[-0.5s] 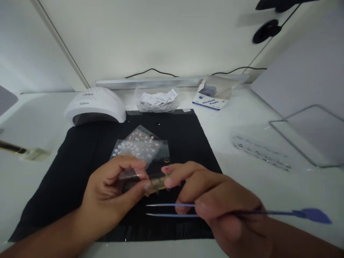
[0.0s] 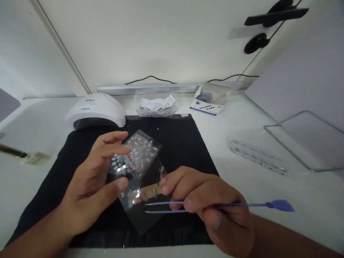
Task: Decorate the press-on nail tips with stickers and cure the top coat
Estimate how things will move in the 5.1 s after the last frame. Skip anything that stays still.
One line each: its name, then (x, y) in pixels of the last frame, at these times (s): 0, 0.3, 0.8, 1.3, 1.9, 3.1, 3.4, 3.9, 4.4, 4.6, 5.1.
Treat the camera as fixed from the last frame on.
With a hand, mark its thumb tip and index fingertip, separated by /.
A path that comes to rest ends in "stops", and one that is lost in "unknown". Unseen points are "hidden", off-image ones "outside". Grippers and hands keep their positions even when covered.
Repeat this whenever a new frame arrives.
purple tweezers: (219, 206) (216, 224) (164, 233) (177, 211) (193, 186) (191, 182) (191, 185) (189, 190) (190, 197) stops
clear sticker sheet with smiley stickers: (144, 199) (138, 199) (139, 204) (143, 203) (145, 209) (148, 215) (147, 222) (143, 228) stops
left hand: (126, 174)/(131, 152) (141, 190)/(148, 172) (146, 199)/(155, 182) (147, 199)/(152, 201) (149, 208)/(152, 212) (150, 213)/(152, 212) (149, 214)/(153, 211) (148, 210)/(152, 213) (148, 208)/(152, 214) (149, 207)/(153, 211) (149, 205)/(153, 208)
right hand: (214, 222)/(185, 215) (202, 249)/(176, 246) (197, 257)/outside unknown

